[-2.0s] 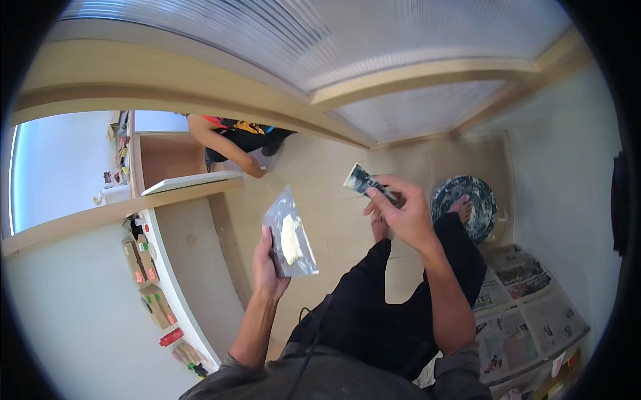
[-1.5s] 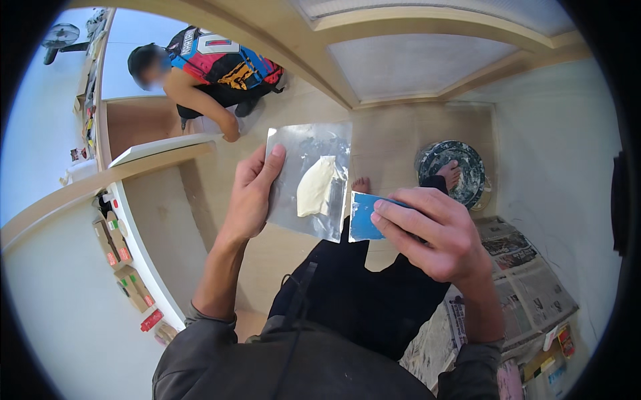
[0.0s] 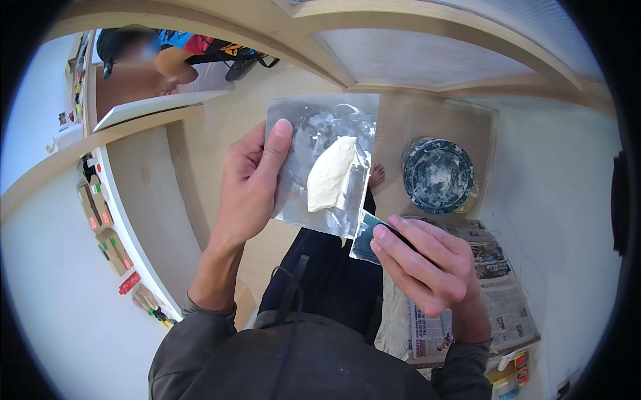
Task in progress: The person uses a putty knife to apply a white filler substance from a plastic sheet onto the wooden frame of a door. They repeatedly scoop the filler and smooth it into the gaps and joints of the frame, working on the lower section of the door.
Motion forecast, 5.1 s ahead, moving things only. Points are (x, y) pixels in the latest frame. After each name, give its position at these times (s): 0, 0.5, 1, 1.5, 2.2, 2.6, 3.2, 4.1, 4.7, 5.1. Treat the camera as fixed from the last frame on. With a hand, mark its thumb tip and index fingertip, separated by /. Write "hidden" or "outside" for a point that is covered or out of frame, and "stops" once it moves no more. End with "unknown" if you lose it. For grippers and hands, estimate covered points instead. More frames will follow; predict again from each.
metal plate with white filler: (320, 164) (271, 162) (185, 148) (184, 108) (191, 108) (189, 112) (189, 110) (191, 106) (183, 112) (153, 136)
dark blue putty knife: (376, 241) (399, 197) (329, 129) (297, 86) (284, 80) (279, 75) (288, 76) (295, 79) (249, 87) (231, 89)
left hand: (281, 124)/(306, 131) (231, 137)/(252, 137) (189, 124)/(194, 132) (191, 84)/(191, 92) (193, 78)/(197, 89) (194, 75)/(200, 88) (190, 78)/(199, 86) (198, 76)/(202, 85) (184, 95)/(200, 94) (168, 106)/(175, 117)
right hand: (391, 248)/(385, 242) (397, 208)/(390, 204) (327, 134)/(332, 126) (293, 99)/(305, 76) (288, 88)/(293, 65) (286, 81)/(291, 60) (290, 85)/(299, 63) (294, 90)/(301, 66) (245, 101)/(260, 78) (227, 102)/(246, 82)

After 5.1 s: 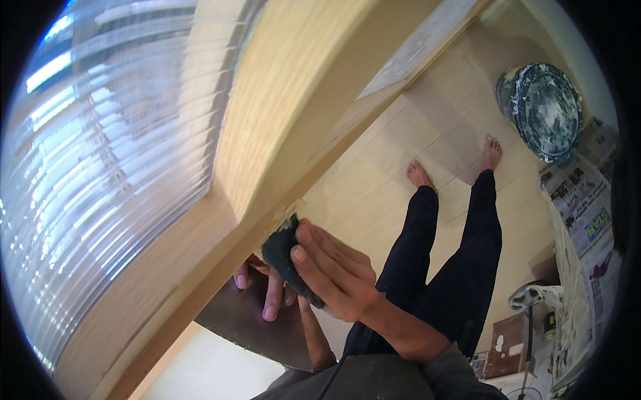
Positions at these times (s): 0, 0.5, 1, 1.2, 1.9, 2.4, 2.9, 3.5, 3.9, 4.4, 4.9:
metal plate with white filler: (255, 318) (254, 305) (251, 300) (250, 300) (248, 296) (246, 293) stops
dark blue putty knife: (288, 260) (328, 219) (351, 224) (317, 237) (317, 224) (342, 208) (339, 204) (339, 205) (333, 235) (340, 218) (335, 224)
left hand: (251, 277)/(263, 292) (224, 264)/(240, 277) (221, 260)/(232, 269) (228, 258)/(236, 266) (223, 253)/(235, 263) (216, 251)/(229, 258) (213, 251)/(225, 252) (213, 252)/(223, 252) (217, 242)/(230, 258) (211, 249)/(221, 255) (213, 251)/(228, 248)
right hand: (298, 270)/(298, 244) (357, 231)/(337, 196) (367, 238)/(350, 207) (333, 247)/(325, 217) (355, 239)/(324, 202) (367, 218)/(343, 189) (369, 214)/(345, 184) (375, 213)/(344, 186) (365, 243)/(338, 210) (375, 220)/(339, 199) (350, 241)/(338, 204)

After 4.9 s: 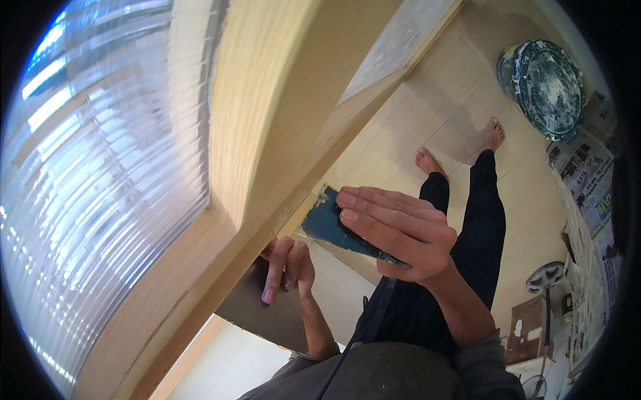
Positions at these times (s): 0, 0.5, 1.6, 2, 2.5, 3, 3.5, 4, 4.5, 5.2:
metal plate with white filler: (260, 302) (261, 303) (247, 335) (251, 345) (246, 340) (243, 340) (265, 368) (260, 345) (245, 317) (257, 327)
dark blue putty knife: (344, 229) (344, 215) (265, 376) (214, 380) (232, 391) (237, 393) outside outside outside outside
left hand: (227, 264)/(241, 261) (227, 266)/(239, 266) (221, 290)/(225, 286) (219, 298)/(224, 296) (211, 298)/(216, 295) (206, 300)/(212, 299) (204, 303)/(212, 301) (211, 293)/(222, 293) (214, 292)/(226, 292) (227, 300)/(244, 298)
right hand: (361, 243)/(345, 209) (373, 226)/(348, 196) (283, 366)/(264, 379) (254, 389)/(217, 383) (261, 399)/(228, 399) outside/(241, 394) outside outside outside outside

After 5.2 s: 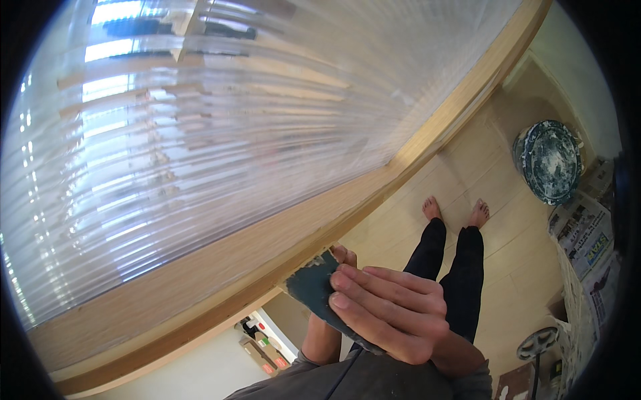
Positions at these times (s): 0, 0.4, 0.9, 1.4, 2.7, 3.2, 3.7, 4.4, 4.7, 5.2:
dark blue putty knife: (325, 298) (350, 288) (362, 291) (368, 264) (376, 250) (386, 240) (393, 231) (391, 245) (392, 226) (389, 225)
left hand: (308, 265)/(325, 263) (304, 255)/(324, 248) (292, 257)/(313, 250) (299, 255)/(314, 246) (300, 254)/(313, 250) (298, 256)/(312, 247) (298, 253)/(309, 260) (296, 256)/(312, 247) stops
right hand: (346, 310)/(337, 295) (368, 295)/(354, 278) (388, 301)/(367, 285) (399, 270)/(379, 251) (402, 266)/(385, 239) (408, 255)/(393, 229) (413, 245)/(398, 222) (411, 258)/(397, 235) (412, 242)/(399, 219) (411, 232)/(397, 216)

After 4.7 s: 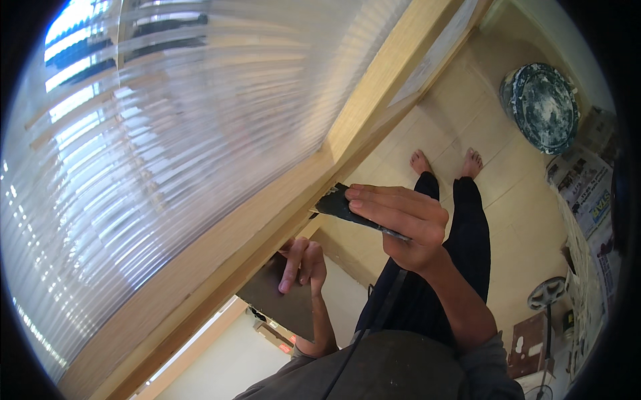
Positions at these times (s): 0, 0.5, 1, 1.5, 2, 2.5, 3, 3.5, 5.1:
dark blue putty knife: (354, 210) (348, 212) (351, 216) (355, 223) (366, 221) (361, 207) (366, 200) (372, 206) (342, 228)
left hand: (251, 259)/(263, 251) (249, 259)/(259, 249) (250, 257)/(262, 250) (251, 255)/(261, 261) (245, 259)/(256, 266) (248, 255)/(258, 263) (250, 256)/(263, 262) (249, 255)/(261, 262) (244, 261)/(254, 262)
right hand: (384, 224)/(359, 203) (379, 214)/(353, 202) (373, 227)/(351, 207) (376, 239)/(359, 217) (393, 230)/(369, 212) (386, 221)/(365, 198) (394, 214)/(371, 193) (397, 216)/(376, 198) (379, 236)/(350, 212)

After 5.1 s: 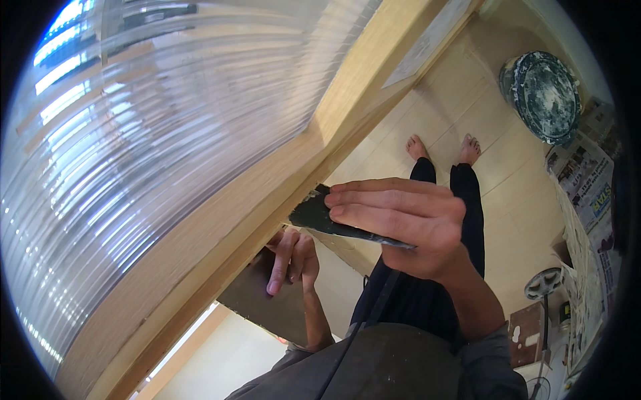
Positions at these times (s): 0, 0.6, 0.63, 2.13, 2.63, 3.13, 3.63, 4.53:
dark blue putty knife: (339, 220) (315, 250) (319, 253) (324, 233) (334, 229) (311, 252) (329, 233) (341, 255)
left hand: (230, 259)/(241, 260) (233, 256)/(245, 259) (234, 255)/(247, 258) (242, 252)/(256, 253) (245, 251)/(258, 255) (247, 248)/(260, 254) (251, 244)/(262, 247) (238, 254)/(249, 261)
right hand: (381, 229)/(348, 202) (342, 263)/(328, 244) (346, 262)/(332, 243) (365, 234)/(336, 215) (372, 230)/(347, 215) (327, 270)/(319, 252) (366, 244)/(338, 220) (379, 252)/(353, 235)

